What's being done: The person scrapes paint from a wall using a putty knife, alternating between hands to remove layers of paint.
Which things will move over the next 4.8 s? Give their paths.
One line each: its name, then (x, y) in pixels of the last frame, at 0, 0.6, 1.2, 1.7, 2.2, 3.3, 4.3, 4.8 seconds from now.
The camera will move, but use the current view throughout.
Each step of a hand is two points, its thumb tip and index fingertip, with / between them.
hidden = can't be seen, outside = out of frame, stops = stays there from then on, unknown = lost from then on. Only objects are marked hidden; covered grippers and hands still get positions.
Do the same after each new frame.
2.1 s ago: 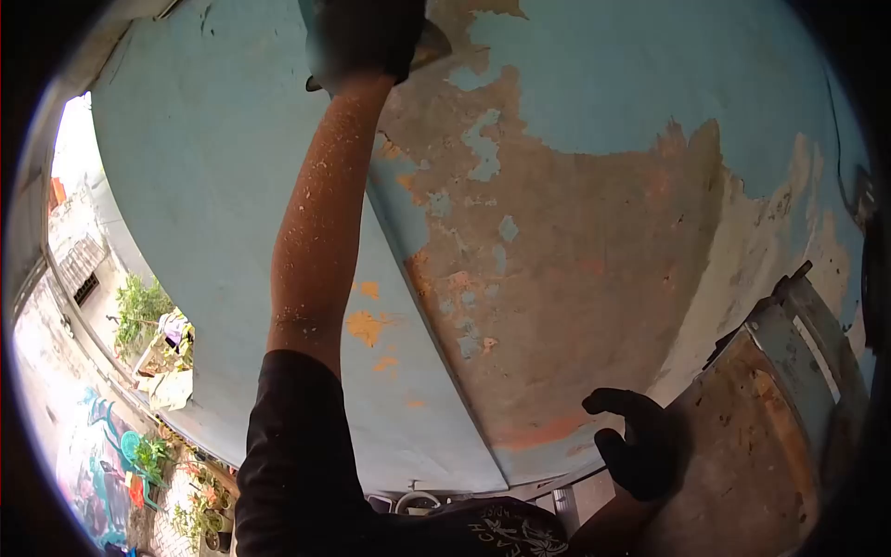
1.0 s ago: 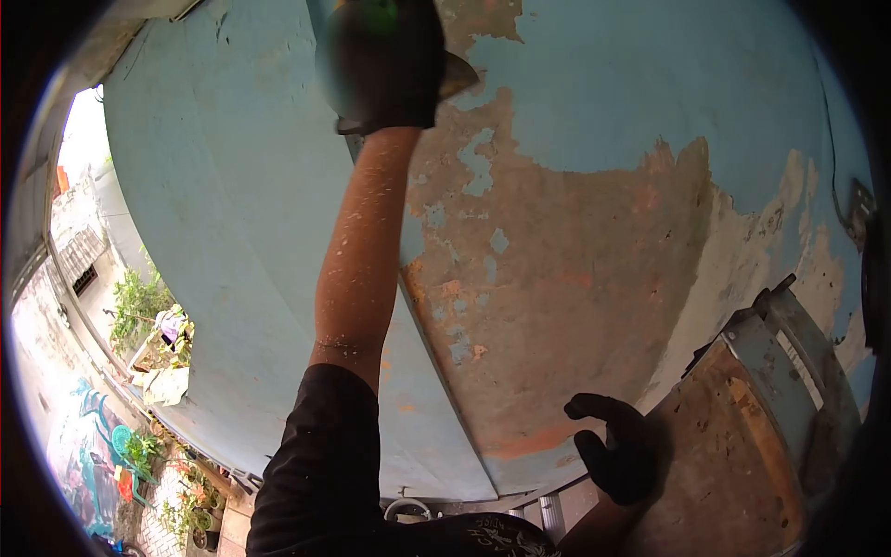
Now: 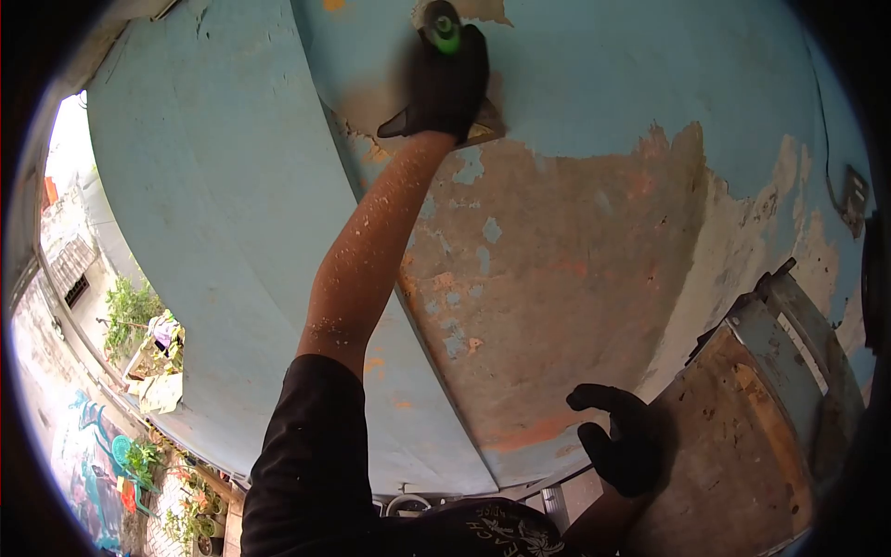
putty knife with green and black handle: (473, 104) (404, 40) (414, 38) (440, 79) (427, 51) (441, 102) (417, 19) (414, 6)
left hand: (478, 27)/(445, 40) outside outside outside/(411, 17) outside (442, 19)/(430, 42) outside outside

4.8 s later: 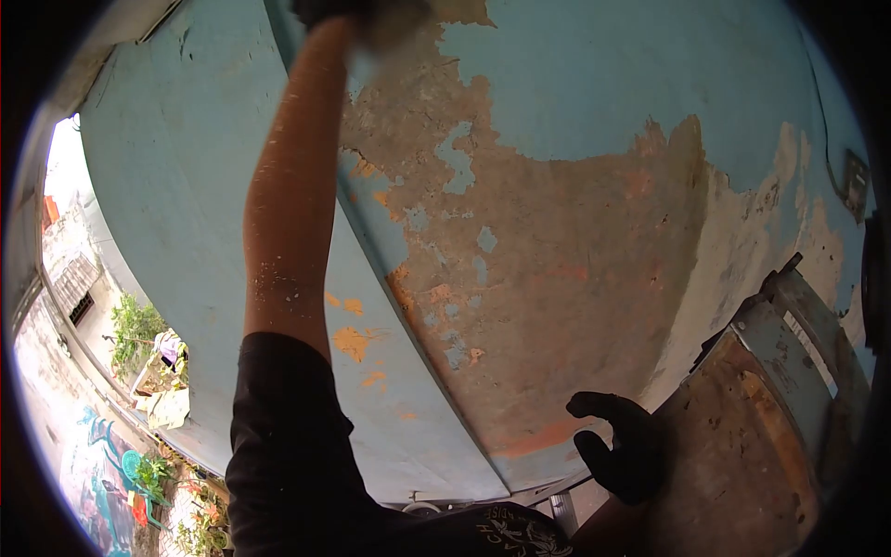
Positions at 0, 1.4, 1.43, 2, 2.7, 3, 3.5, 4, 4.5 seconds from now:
putty knife with green and black handle: (390, 14) outside outside (483, 50) outside outside (453, 44) (477, 56) outside

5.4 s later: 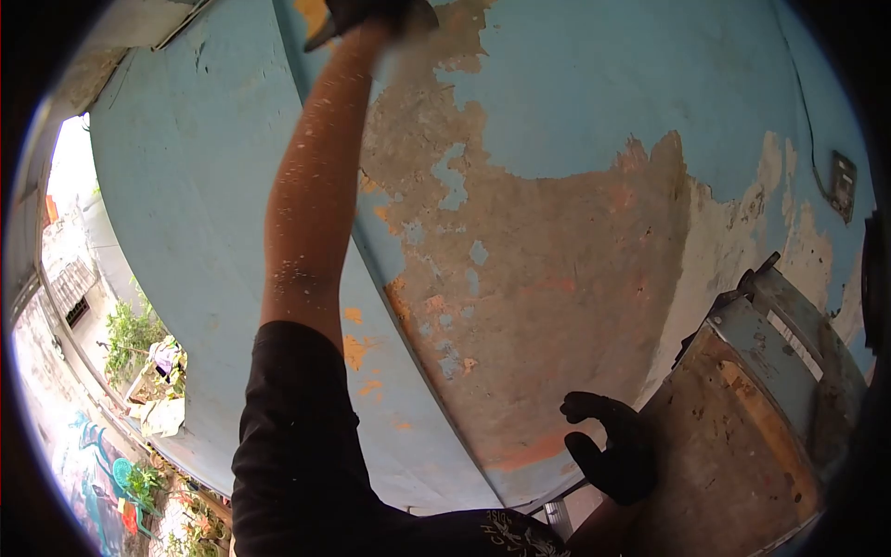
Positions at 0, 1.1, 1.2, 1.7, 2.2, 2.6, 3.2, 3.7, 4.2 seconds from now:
putty knife with green and black handle: (415, 17) (429, 20) (435, 65) (443, 87) (416, 20) (439, 42) (464, 89) (461, 54) hidden
left hand: outside outside outside/(414, 4) (444, 4)/(421, 17) outside outside outside outside unknown

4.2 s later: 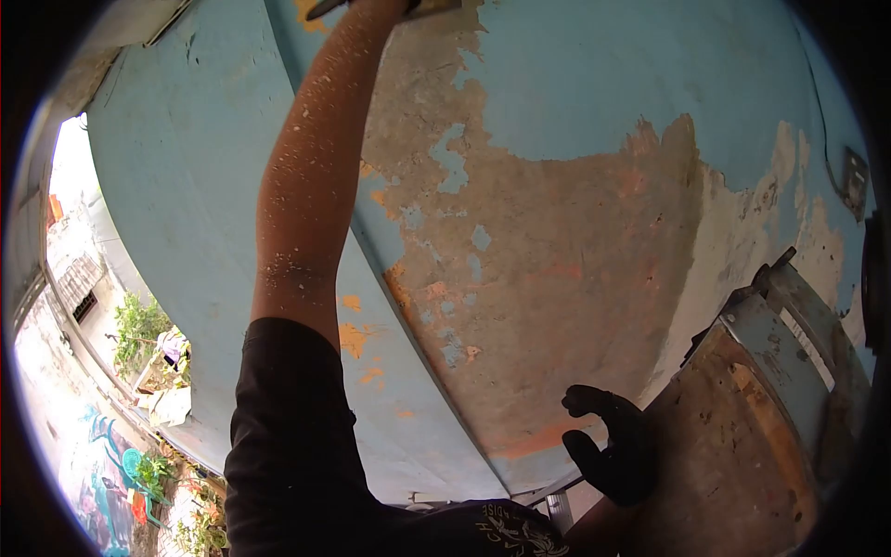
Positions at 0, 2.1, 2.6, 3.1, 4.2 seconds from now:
putty knife with green and black handle: hidden (470, 88) (426, 21) (449, 9) (446, 12)

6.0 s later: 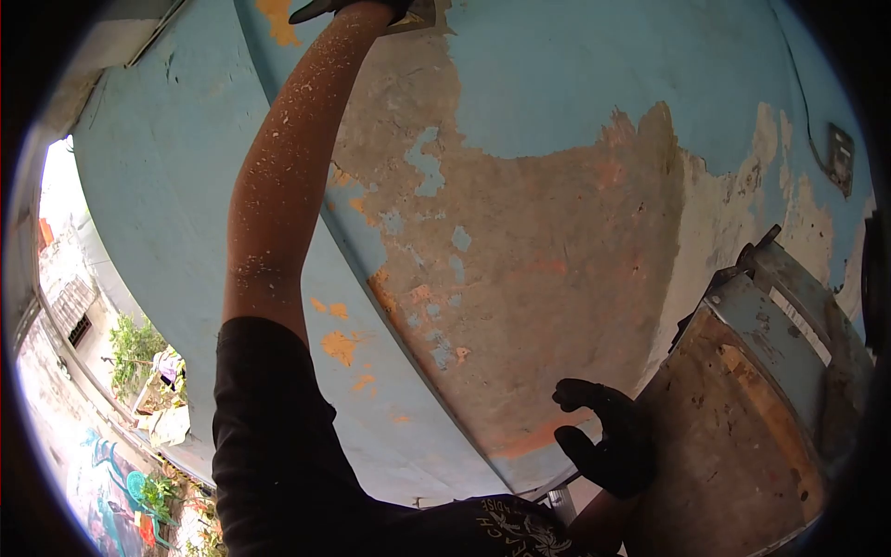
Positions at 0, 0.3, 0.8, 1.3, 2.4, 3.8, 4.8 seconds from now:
putty knife with green and black handle: (415, 14) (429, 31) (466, 89) (516, 399) (399, 193) (467, 163) (438, 156)
left hand: outside outside (514, 82)/(488, 47) (525, 413)/(518, 396) (388, 330)/(345, 323) (391, 335)/(352, 326) (393, 337)/(352, 325)
right hand: (559, 432)/(568, 387) (559, 435)/(571, 388) (562, 433)/(573, 377) (493, 401)/(510, 360) (381, 260)/(372, 253) (442, 256)/(442, 218) (507, 176)/(407, 212)

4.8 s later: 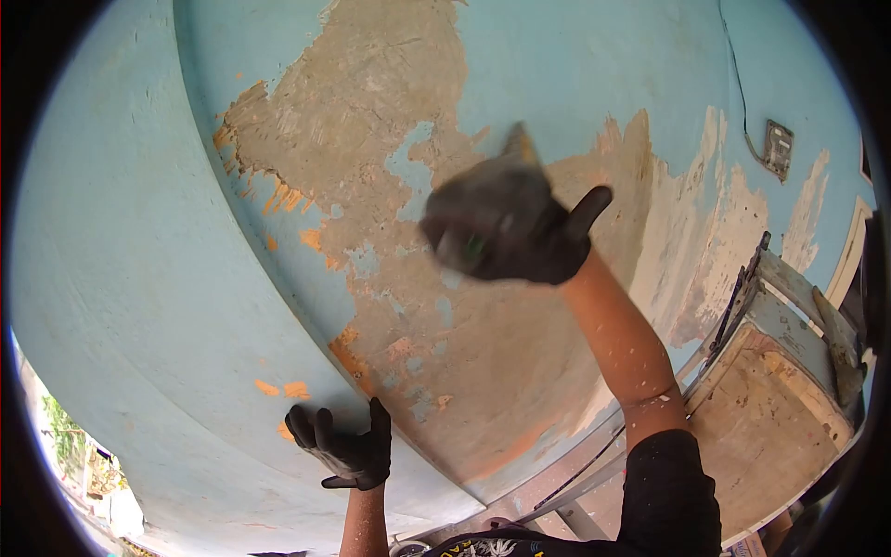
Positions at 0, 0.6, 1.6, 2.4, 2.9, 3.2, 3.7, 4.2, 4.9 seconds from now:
putty knife with green and black handle: (512, 164) (462, 217) (521, 158) (473, 207) (471, 241) (487, 221) (458, 201) (492, 195) (498, 201)
right hand: (607, 204)/(464, 261) (409, 362)/(415, 325) (435, 259)/(435, 211) (431, 326)/(407, 284) (433, 237)/(423, 202) (496, 318)/(472, 286) (436, 351)/(418, 324) (442, 288)/(445, 268) (487, 261)/(480, 254)

